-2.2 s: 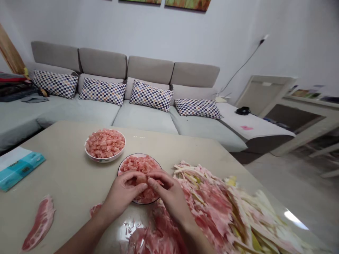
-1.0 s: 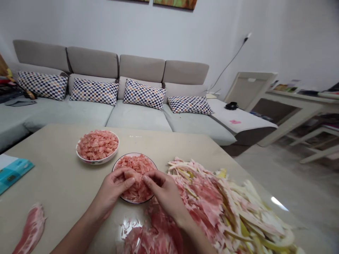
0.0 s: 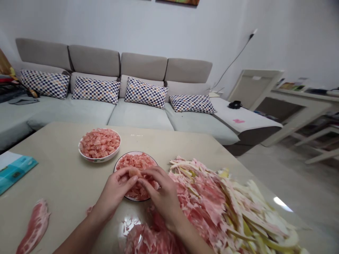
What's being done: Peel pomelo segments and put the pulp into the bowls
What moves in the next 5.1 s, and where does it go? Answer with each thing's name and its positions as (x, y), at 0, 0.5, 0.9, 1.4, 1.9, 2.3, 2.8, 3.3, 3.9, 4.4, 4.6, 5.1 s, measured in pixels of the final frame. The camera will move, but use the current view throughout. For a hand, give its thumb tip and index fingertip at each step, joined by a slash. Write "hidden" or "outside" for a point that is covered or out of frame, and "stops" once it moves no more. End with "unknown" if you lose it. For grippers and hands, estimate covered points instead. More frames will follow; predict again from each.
peeled pink pomelo pulp piece: (135, 173) (135, 173) (135, 173) (133, 176) (131, 175) (132, 175) (132, 177) (127, 172) (124, 170) (126, 170) (128, 172) (126, 173)
left hand: (139, 176)/(139, 173) (138, 176)/(139, 171) (139, 177)/(141, 175) (139, 176)/(139, 171) (138, 175)/(140, 174) (138, 175)/(139, 172) (139, 177)/(139, 175) (135, 171)/(134, 171) (131, 169)/(130, 169) (132, 168)/(133, 170) (133, 170)/(135, 172) (134, 171)/(134, 172)
right hand: (143, 178)/(139, 173) (143, 177)/(138, 174) (143, 178)/(139, 174) (143, 181)/(136, 174) (145, 177)/(139, 175) (141, 179)/(137, 174) (142, 180)/(139, 177) (143, 174)/(141, 172) (150, 169)/(146, 168) (139, 171)/(135, 168) (133, 175)/(131, 169) (137, 171)/(135, 170)

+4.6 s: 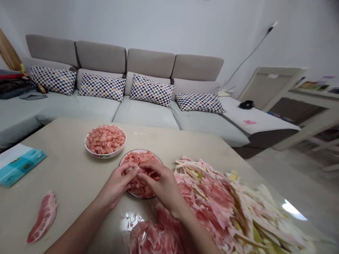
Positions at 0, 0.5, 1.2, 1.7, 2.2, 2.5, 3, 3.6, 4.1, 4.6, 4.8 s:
peeled pink pomelo pulp piece: (133, 169) (132, 170) (132, 170) (128, 167) (130, 168) (132, 168) (136, 173) (135, 176) (136, 171) (133, 167) (132, 166)
left hand: (140, 167)/(141, 170) (140, 169)/(140, 170) (140, 170)/(139, 171) (138, 167)/(137, 169) (138, 166)/(139, 168) (138, 166)/(141, 168) (140, 166)/(146, 171) (132, 161)/(145, 165) (141, 170)/(140, 165) (140, 170)/(139, 169) (139, 169)/(137, 164)
right hand: (139, 173)/(137, 167) (143, 169)/(141, 168) (144, 168)/(142, 168) (152, 162)/(150, 162) (148, 166)/(143, 162) (147, 168)/(141, 163) (145, 168)/(141, 170) (144, 170)/(139, 168) (143, 171)/(139, 171) (145, 169)/(143, 170) (147, 167)/(144, 168)

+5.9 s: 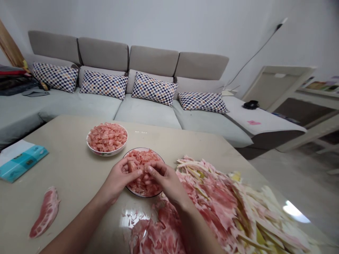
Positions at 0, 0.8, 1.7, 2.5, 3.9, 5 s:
peeled pink pomelo pulp piece: (132, 167) (135, 167) (140, 168) (140, 167) (135, 163) (133, 161)
left hand: (143, 170)/(139, 164) (142, 169)/(137, 173) (143, 171)/(142, 163) (144, 170)/(143, 165) (140, 166)/(138, 160) (136, 162)/(134, 156)
right hand: (146, 167)/(144, 169) (144, 173)/(139, 167) (145, 168)/(142, 167) (146, 167)/(144, 167) (155, 165)/(151, 162) (169, 186)/(165, 188)

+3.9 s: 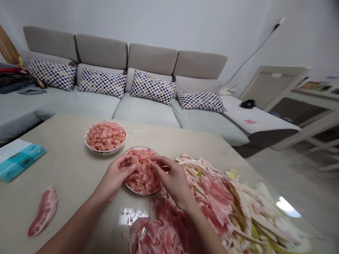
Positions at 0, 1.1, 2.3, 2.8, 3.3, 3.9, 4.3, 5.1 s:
peeled pink pomelo pulp piece: (133, 162) (132, 159) (140, 168) (138, 165) (137, 164) (135, 162) (132, 164) (127, 162)
left hand: (139, 165)/(137, 159) (135, 160)/(133, 154) (144, 171)/(143, 165) (141, 168)/(140, 163) (141, 167)/(140, 164) (139, 165)/(138, 163) (141, 167)/(134, 167) (137, 163)/(131, 166)
right hand: (154, 163)/(150, 160) (168, 184)/(163, 186) (145, 168)/(140, 167) (149, 163)/(145, 160) (141, 170)/(140, 165) (146, 165)/(141, 163) (144, 166)/(140, 162) (149, 163)/(146, 160)

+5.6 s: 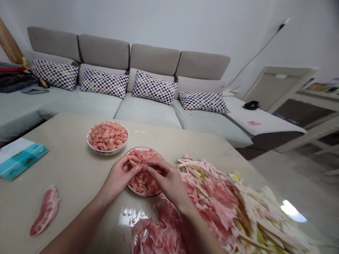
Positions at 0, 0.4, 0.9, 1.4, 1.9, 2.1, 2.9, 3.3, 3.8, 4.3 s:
peeled pink pomelo pulp piece: (135, 163) (134, 166) (136, 167) (137, 168) (143, 167) (146, 165) (143, 155) (141, 161) (139, 154) (145, 159)
left hand: (143, 167)/(140, 162) (144, 168)/(142, 166) (144, 169)/(142, 166) (143, 169)/(143, 166) (148, 168)/(146, 166) (149, 166)/(146, 164) (150, 153)/(147, 151) (146, 162)/(144, 154) (139, 150)/(137, 148) (151, 160)/(148, 155)
right hand: (147, 167)/(144, 164) (146, 169)/(144, 162) (143, 170)/(140, 167) (147, 168)/(143, 166) (148, 169)/(146, 166) (153, 166)/(150, 164) (146, 169)/(146, 154) (151, 166)/(145, 163) (153, 164)/(147, 158) (149, 169)/(151, 158)

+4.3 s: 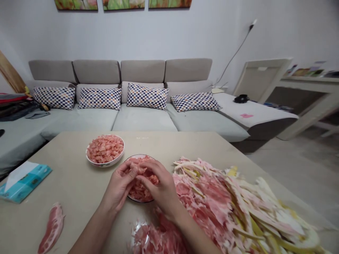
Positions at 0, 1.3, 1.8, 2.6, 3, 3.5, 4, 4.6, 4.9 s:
peeled pink pomelo pulp piece: (135, 167) (135, 170) (131, 167) (138, 171) (138, 170) (139, 170) (138, 169) (140, 171) (138, 168)
left hand: (139, 167)/(138, 162) (139, 172)/(138, 167) (133, 167)/(133, 160) (140, 175)/(138, 169) (140, 174)/(140, 168) (139, 173)/(138, 168) (139, 173)/(138, 167) (138, 173)/(137, 169) (138, 172)/(138, 166)
right hand: (139, 176)/(139, 165) (142, 171)/(139, 171) (144, 171)/(140, 168) (143, 169)/(139, 170) (142, 171)/(138, 167) (143, 169)/(141, 170) (141, 171)/(138, 166) (144, 169)/(143, 170) (144, 169)/(140, 163)

